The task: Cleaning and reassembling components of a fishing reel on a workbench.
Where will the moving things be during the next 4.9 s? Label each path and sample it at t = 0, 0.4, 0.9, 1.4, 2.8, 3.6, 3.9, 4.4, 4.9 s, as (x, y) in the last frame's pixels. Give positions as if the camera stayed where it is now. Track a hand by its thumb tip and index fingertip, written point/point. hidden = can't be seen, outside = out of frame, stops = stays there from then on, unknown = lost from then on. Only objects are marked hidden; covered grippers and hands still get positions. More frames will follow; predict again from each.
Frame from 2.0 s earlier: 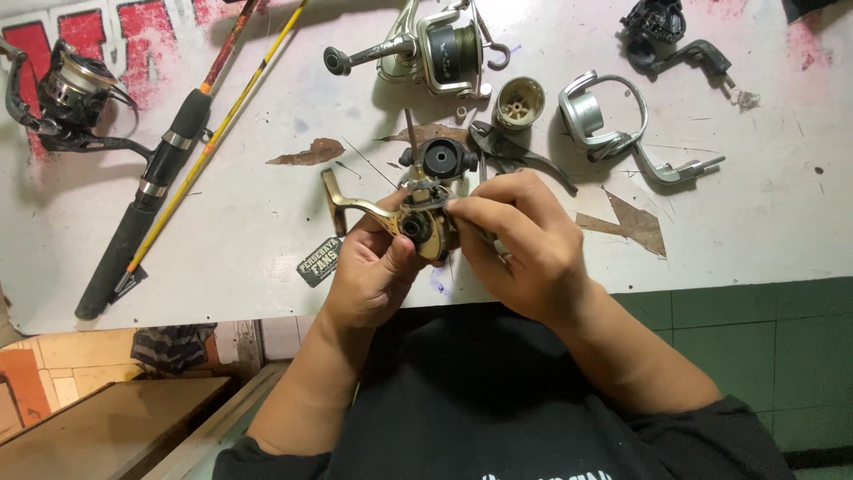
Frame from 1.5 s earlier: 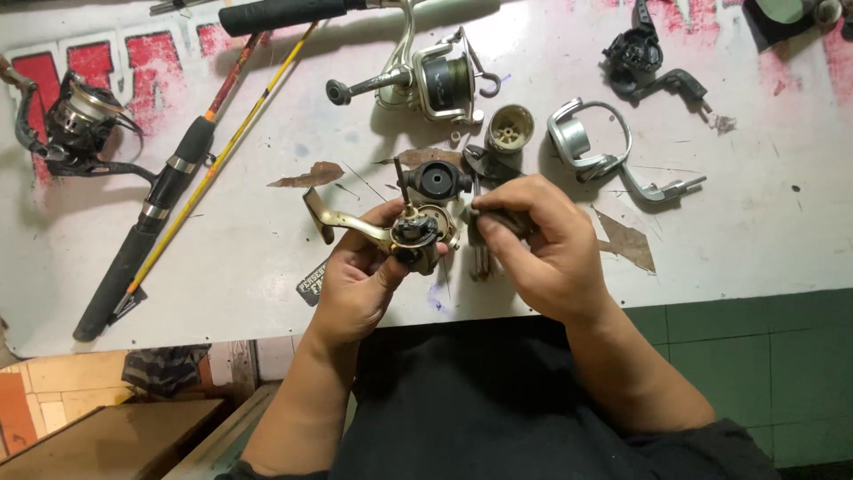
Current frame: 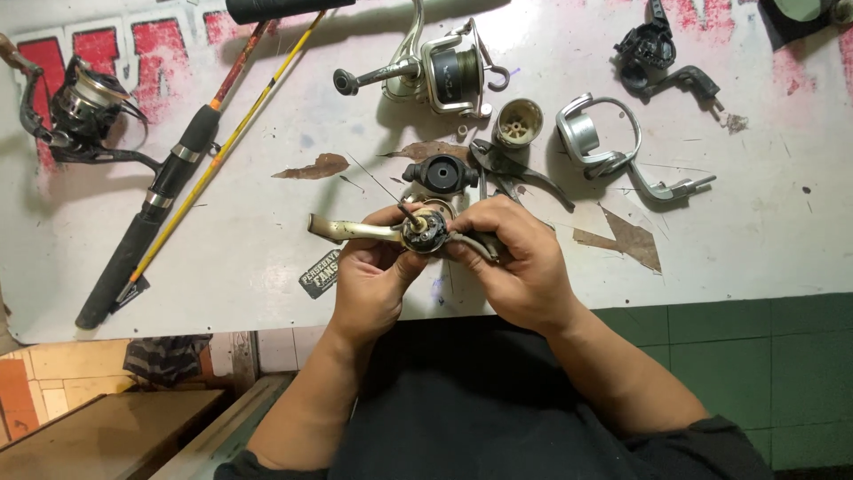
gold reel body with shaft: (421, 229) (418, 228) (423, 234) (416, 231) (426, 205) (422, 220) (422, 230) (426, 235) (428, 228)
grey-green cleaning rag: (477, 244) (469, 246) (477, 247) (460, 259) (453, 227) (440, 239) (450, 246) (466, 236) (462, 240)
left hand: (432, 250)/(420, 203) (426, 251)/(413, 203) (425, 254)/(416, 206) (417, 253)/(413, 206) (414, 219)/(416, 186) (403, 229)/(407, 200) (400, 236)/(417, 190) (408, 239)/(424, 202) (413, 243)/(429, 198)
right hand: (450, 238)/(452, 229) (448, 236)/(444, 216) (449, 241)/(454, 224) (436, 243)/(441, 232) (461, 234)/(442, 230) (450, 245)/(444, 234) (445, 252)/(451, 231) (461, 221)/(454, 219) (462, 230)/(454, 220)

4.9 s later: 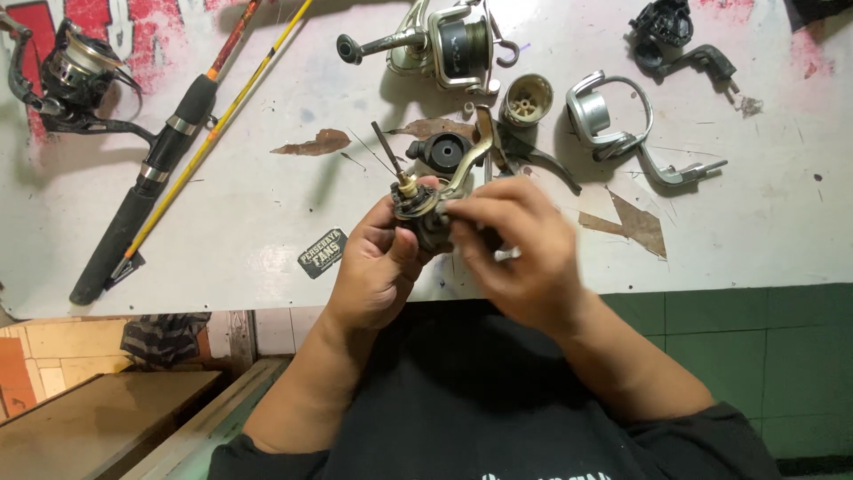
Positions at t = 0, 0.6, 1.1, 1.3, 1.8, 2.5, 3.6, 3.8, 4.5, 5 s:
gold reel body with shaft: (425, 213) (417, 216) (415, 215) (405, 205) (405, 205) (420, 232) (428, 190) (430, 195) (411, 201) (407, 200)
grey-green cleaning rag: (460, 227) (500, 227) (496, 211) (451, 232) (465, 238) (524, 254) (551, 266) (560, 256) (534, 213) (511, 216)
left hand: (409, 228)/(428, 182) (386, 232)/(413, 185) (395, 230)/(417, 186) (388, 221)/(411, 180) (391, 218)/(410, 175) (397, 244)/(421, 187) (455, 232)/(472, 218) (458, 236)/(469, 229) (426, 226)/(429, 211) (400, 229)/(413, 215)
right hand: (460, 216)/(452, 205) (483, 210)/(482, 201) (486, 201)/(484, 185) (442, 262)/(433, 257) (453, 255)/(445, 242) (520, 233)/(509, 200) (481, 242)/(491, 214) (486, 224)/(495, 198) (504, 210)/(496, 197) (505, 225)/(491, 214)

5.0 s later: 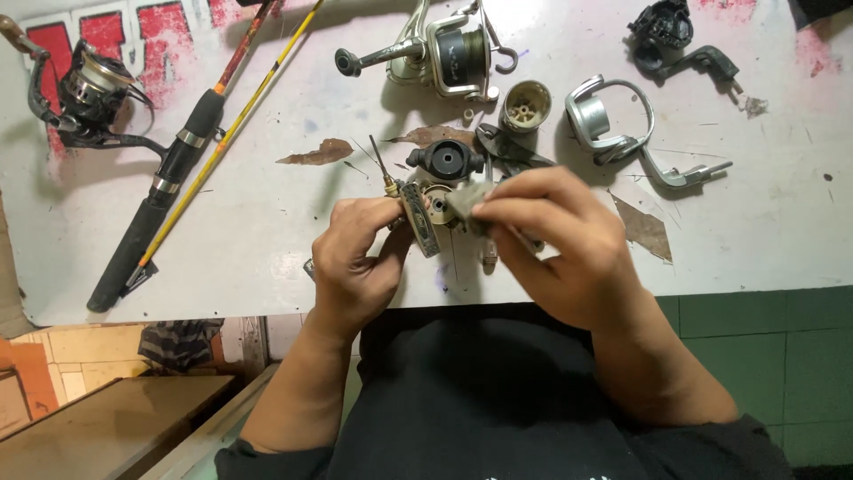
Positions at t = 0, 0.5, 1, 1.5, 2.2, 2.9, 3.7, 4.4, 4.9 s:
gold reel body with shaft: (404, 199) (391, 206) (384, 186) (383, 189) (395, 155) (380, 161) (364, 163) (358, 159) (360, 166)
grey-green cleaning rag: (471, 203) (483, 196) (577, 155) (524, 155) (530, 166) (564, 160) stops
screwdriver: (489, 243) (489, 243) (489, 243) (489, 243) (489, 243) (489, 214) (539, 153) (515, 205) (560, 183)
gold reel rotor: (439, 204) (439, 204) (439, 204) (439, 204) (439, 204) (439, 204) (439, 204) (467, 192) (485, 195)
left hand: (398, 227)/(409, 212) (389, 219)/(379, 203) (364, 207)/(349, 202) (341, 201)/(322, 191) (395, 165)/(403, 143) (372, 167)/(383, 149) (352, 170)/(343, 155) (375, 186)/(398, 168) (398, 194)/(402, 189)
right hand: (496, 220)/(482, 210) (489, 227)/(471, 228) (601, 168)/(618, 160) (581, 160)/(592, 129) (551, 189)/(550, 178) (482, 239)/(506, 228) (576, 196)/(562, 153) (500, 218)/(498, 190) (521, 203)/(523, 176)

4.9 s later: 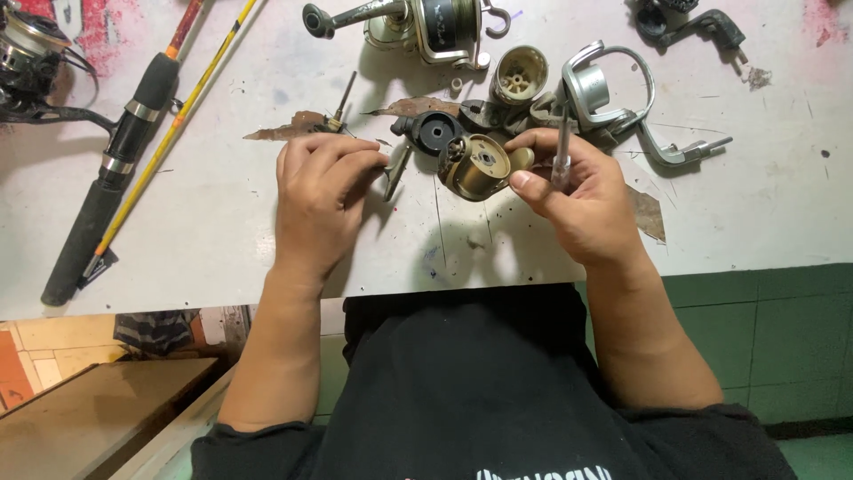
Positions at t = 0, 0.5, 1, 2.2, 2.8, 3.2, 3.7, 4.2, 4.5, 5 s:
screwdriver: (561, 153) (547, 155) (497, 177) (488, 191) (490, 192) (488, 189) (481, 191) (485, 188) (493, 185) (498, 183)
gold reel rotor: (477, 167) (454, 175) (416, 174) (339, 157) (343, 163) (341, 164) (350, 164) (363, 162) (368, 170) (372, 173)
left hand: (380, 165)/(385, 160) (459, 224)/(418, 122) (412, 194)/(411, 129) (372, 172)/(311, 100) (370, 173)/(325, 112) (371, 176)/(314, 113) (379, 178)/(326, 114) (364, 169)/(339, 111) (370, 177)/(351, 131) (380, 180)/(354, 137)
right hand: (514, 175)/(517, 145) (488, 182)/(486, 144) (449, 200)/(448, 167) (505, 204)/(497, 188) (489, 200)/(490, 182) (479, 193)/(481, 186) (485, 186)/(478, 194) (499, 186)/(485, 182) (500, 184)/(503, 174) (489, 189)/(495, 171)

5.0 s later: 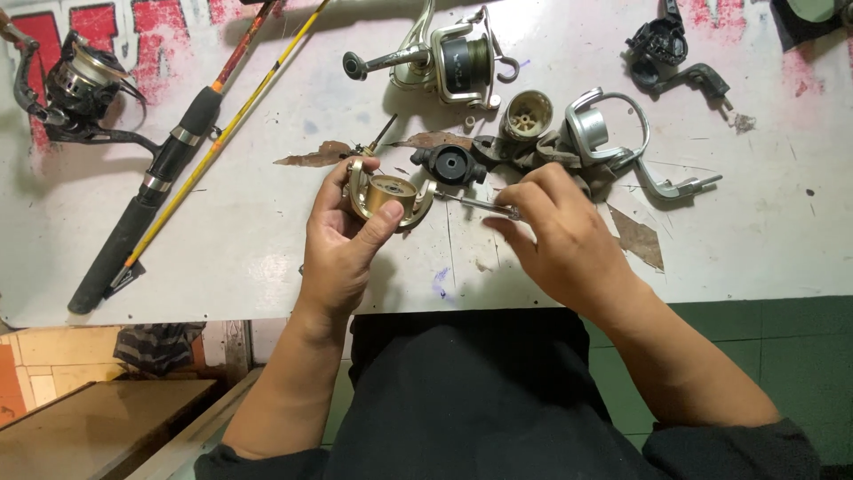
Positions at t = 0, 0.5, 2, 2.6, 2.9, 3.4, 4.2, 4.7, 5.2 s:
gold reel rotor: (391, 197) (398, 196) (404, 199) (413, 202) (407, 203) (431, 210) (447, 199) stops
small screw: hidden hidden (451, 193) (459, 194) (469, 200) (499, 206) (506, 214) (498, 221) (506, 226)
left hand: (395, 204)/(372, 165) (407, 206)/(381, 167) (414, 214)/(386, 174) (416, 213)/(392, 175) (406, 212)/(385, 177) (447, 236)/(413, 198) (456, 221)/(436, 205) (457, 239)/(435, 202) (443, 223)/(442, 173)
right hand: (494, 216)/(500, 199) (486, 207)/(491, 197) (467, 198)/(465, 182) (467, 197)/(460, 188) (471, 205)/(475, 188) (502, 212)/(508, 196) (509, 216)/(513, 206) (504, 223)/(510, 212) (515, 229)/(524, 219)

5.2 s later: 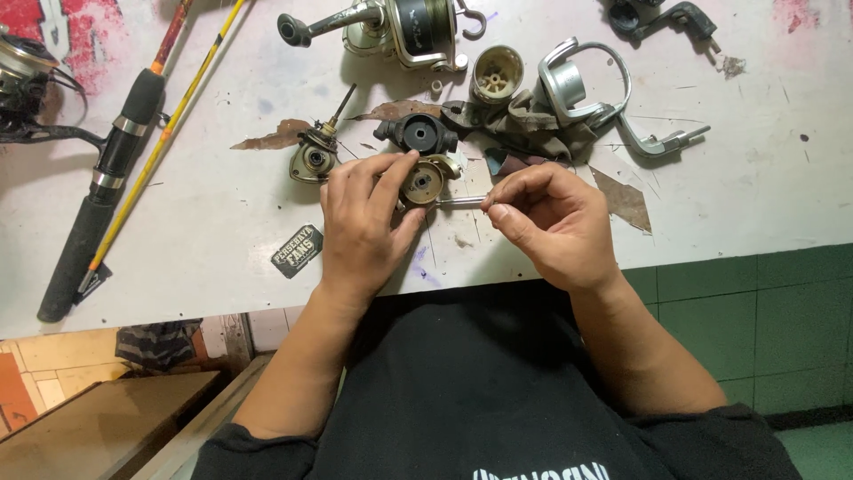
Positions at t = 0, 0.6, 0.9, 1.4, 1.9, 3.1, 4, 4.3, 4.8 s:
gold reel rotor: (422, 181) (413, 195) (411, 199) (406, 219) (404, 221) (406, 223) (406, 224) (404, 220) (340, 189)
small screw: (485, 205) (476, 218) (477, 217) (467, 210) (446, 207) (454, 211) (456, 215) (455, 214) hidden
left hand: (422, 206)/(414, 154) (424, 223)/(397, 169) (423, 225)/(396, 173) (425, 249)/(404, 183) (416, 252)/(404, 188) (422, 253)/(410, 192) (423, 255)/(411, 192) (420, 254)/(400, 176) (324, 190)/(324, 136)
right hand: (494, 208)/(504, 197) (486, 221)/(497, 211) (485, 221)/(495, 211) (467, 216)/(476, 206) (451, 206)/(450, 201) (463, 200)/(459, 214) (458, 225)/(459, 206) (464, 210)/(457, 217) (481, 212)/(486, 194)

